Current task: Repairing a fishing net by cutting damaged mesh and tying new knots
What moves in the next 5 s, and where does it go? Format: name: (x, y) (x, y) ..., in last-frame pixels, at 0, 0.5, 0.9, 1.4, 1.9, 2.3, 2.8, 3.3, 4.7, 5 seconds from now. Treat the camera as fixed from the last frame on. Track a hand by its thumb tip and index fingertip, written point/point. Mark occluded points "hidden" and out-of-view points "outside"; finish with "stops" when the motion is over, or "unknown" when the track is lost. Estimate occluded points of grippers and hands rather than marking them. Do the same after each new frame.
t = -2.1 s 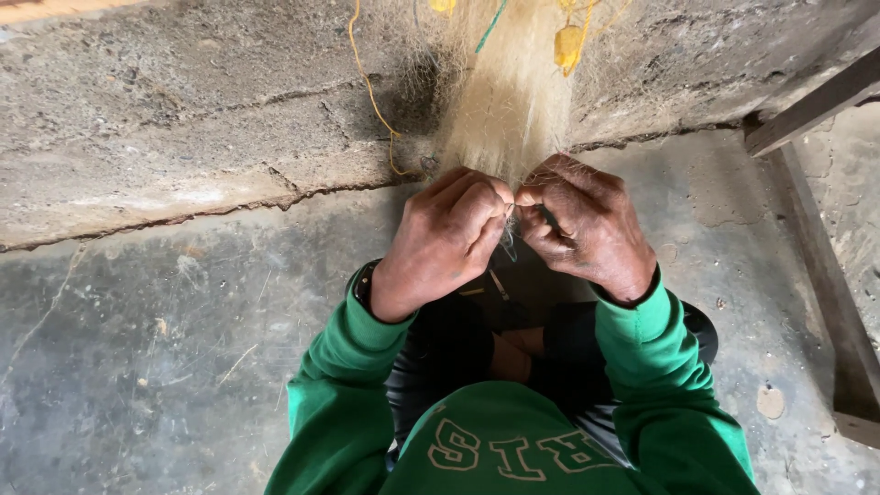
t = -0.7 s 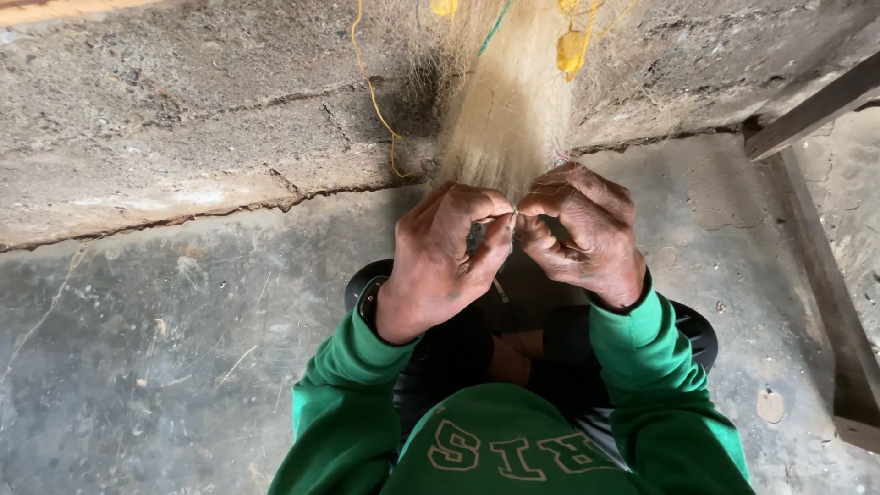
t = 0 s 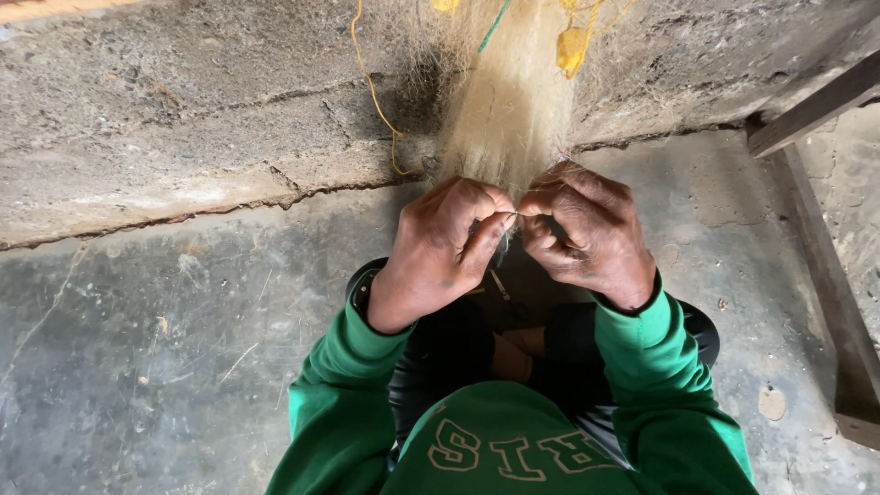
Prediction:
left hand: (509, 209)/(500, 213) (508, 211)/(500, 217) (507, 208)/(493, 221) (509, 212)/(490, 220) (508, 204)/(490, 223) (506, 204)/(487, 228) (500, 202)/(484, 226) (499, 205)/(480, 230) (522, 218)/(503, 239) (518, 212)/(502, 229)
right hand: (531, 204)/(517, 214) (528, 207)/(520, 215) (525, 211)/(519, 214) (521, 213)/(532, 207) (530, 200)/(526, 213) (526, 200)/(520, 211) (521, 203)/(520, 209) (527, 198)/(530, 202) (538, 201)/(531, 214) (534, 204)/(522, 218)

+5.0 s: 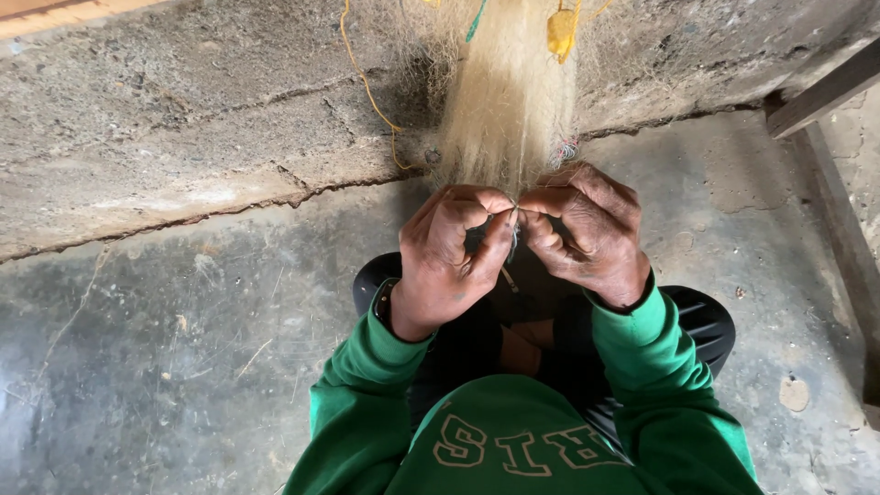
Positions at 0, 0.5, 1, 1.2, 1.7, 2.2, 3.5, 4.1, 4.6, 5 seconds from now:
left hand: (510, 206)/(494, 223) (506, 199)/(493, 225) (507, 206)/(481, 227) (516, 205)/(493, 219) (507, 194)/(479, 210) (508, 195)/(493, 193) (511, 210)/(510, 208) (509, 202)/(499, 220) (509, 199)/(502, 218) (513, 206)/(503, 226)

